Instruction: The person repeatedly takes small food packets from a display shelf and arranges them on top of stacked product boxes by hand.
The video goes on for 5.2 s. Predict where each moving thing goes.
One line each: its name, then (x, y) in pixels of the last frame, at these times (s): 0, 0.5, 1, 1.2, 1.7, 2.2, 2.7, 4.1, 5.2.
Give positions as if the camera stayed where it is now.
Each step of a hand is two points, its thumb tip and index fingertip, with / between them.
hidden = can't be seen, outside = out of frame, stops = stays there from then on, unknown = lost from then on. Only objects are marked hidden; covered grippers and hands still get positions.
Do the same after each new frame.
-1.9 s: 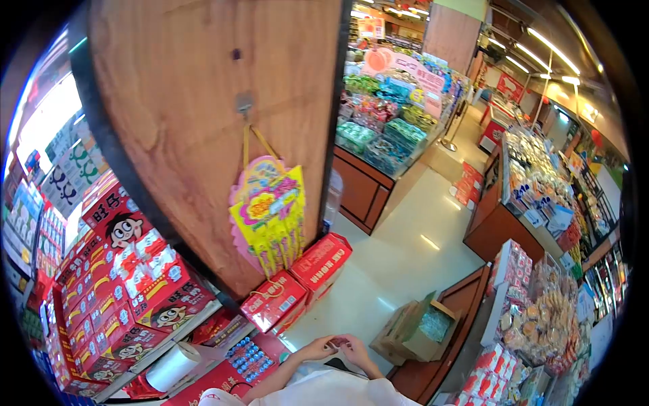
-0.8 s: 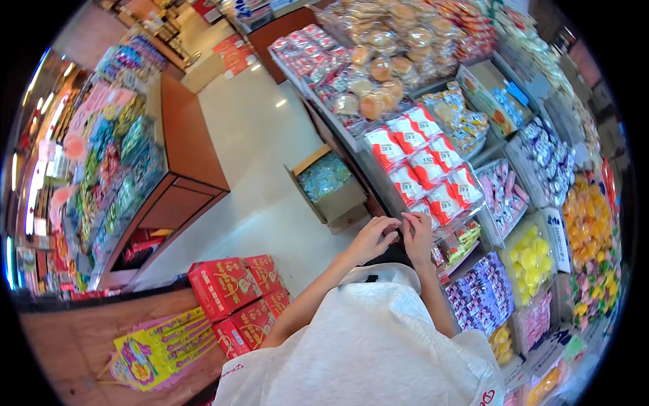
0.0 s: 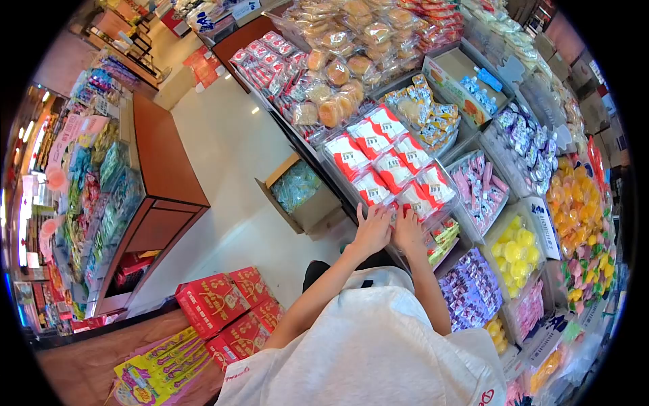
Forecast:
red and white snack packet: (393, 215) (393, 211) (395, 211) (397, 211) (334, 231) (255, 313) (240, 359) outside outside
left hand: (387, 229)/(391, 213) (388, 229)/(390, 212) (387, 228)/(390, 211) (388, 226)/(390, 207) (323, 235)/(328, 230) (238, 323)/(257, 318) (229, 377)/(245, 368) outside outside
right hand: (394, 227)/(401, 208) (391, 224)/(398, 210) (391, 230)/(397, 212) (393, 228)/(398, 206) (338, 236)/(343, 226) (244, 310)/(247, 309) (227, 353)/(237, 354) outside outside

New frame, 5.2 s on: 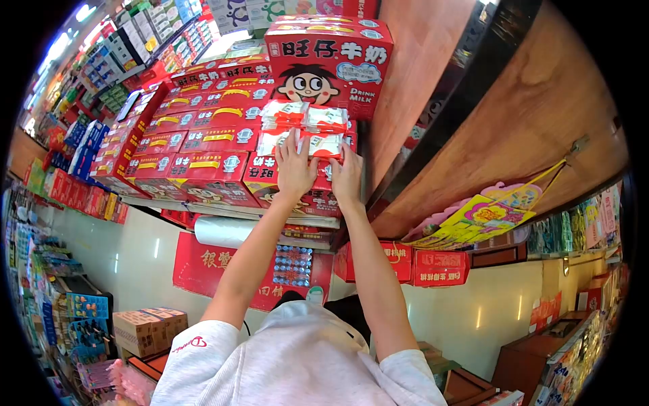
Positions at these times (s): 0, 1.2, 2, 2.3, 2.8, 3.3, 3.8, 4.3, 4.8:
left hand: (315, 157)/(307, 136) (320, 247)/(307, 232) (369, 329)/(374, 321) (396, 361)/(400, 356) outside outside stops
right hand: (333, 161)/(344, 143) (330, 260)/(328, 256) (359, 335)/(358, 332) (386, 369)/(385, 365) outside outside outside outside outside

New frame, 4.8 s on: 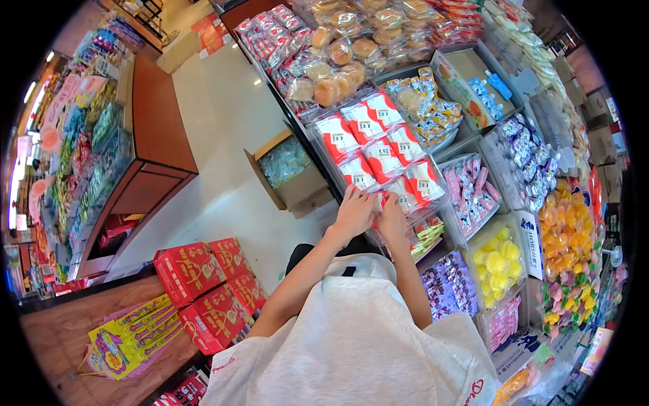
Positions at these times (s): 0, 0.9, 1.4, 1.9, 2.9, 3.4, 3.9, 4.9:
red and white snack packet: (379, 203) (298, 235) (238, 297) (216, 350) outside outside stops
left hand: (370, 211)/(375, 196) (278, 231)/(289, 231) (225, 306)/(239, 301) (216, 360)/(216, 351) outside outside stops
right hand: (376, 212)/(388, 197) (299, 226)/(306, 217) (230, 293)/(237, 293) (214, 347)/(213, 344) outside/(160, 405) outside outside outside

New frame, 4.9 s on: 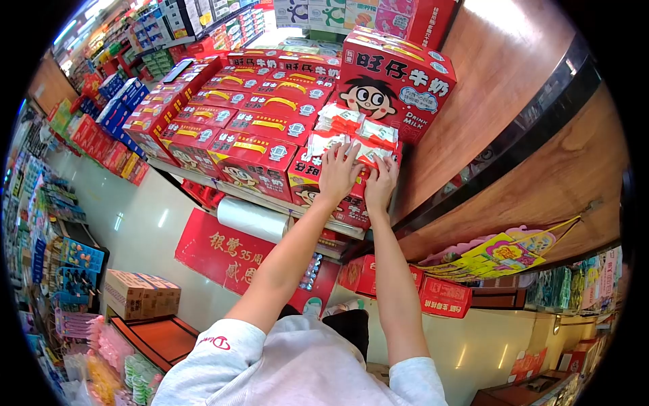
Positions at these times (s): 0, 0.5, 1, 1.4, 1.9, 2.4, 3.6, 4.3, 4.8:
left hand: (361, 166)/(356, 145) (359, 164)/(358, 148) (355, 163)/(359, 149) (362, 167)/(361, 147) (346, 163)/(354, 140) (337, 157)/(327, 136) (327, 286)/(333, 280) (363, 322)/(367, 314) (389, 371)/(394, 366)
right hand: (373, 168)/(376, 155) (374, 165)/(377, 158) (367, 163)/(376, 158) (371, 163)/(377, 157) (371, 163)/(379, 156) (368, 163)/(379, 156) (350, 312)/(348, 309) (358, 334)/(359, 327) (384, 372)/(386, 366)

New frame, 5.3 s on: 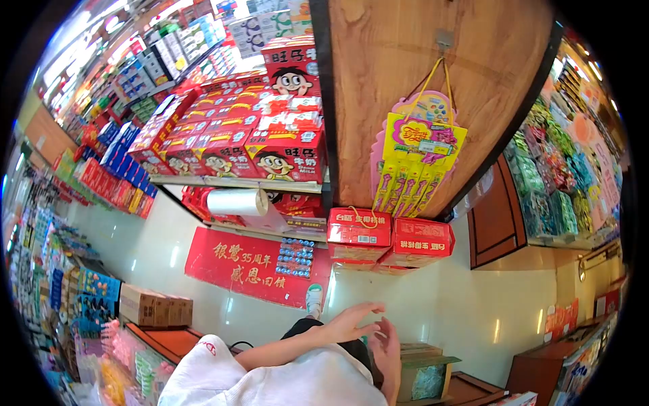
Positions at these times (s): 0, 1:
left hand: (376, 328)/(382, 305) (402, 343)/(413, 338)
right hand: (370, 338)/(382, 320) (406, 361)/(403, 338)

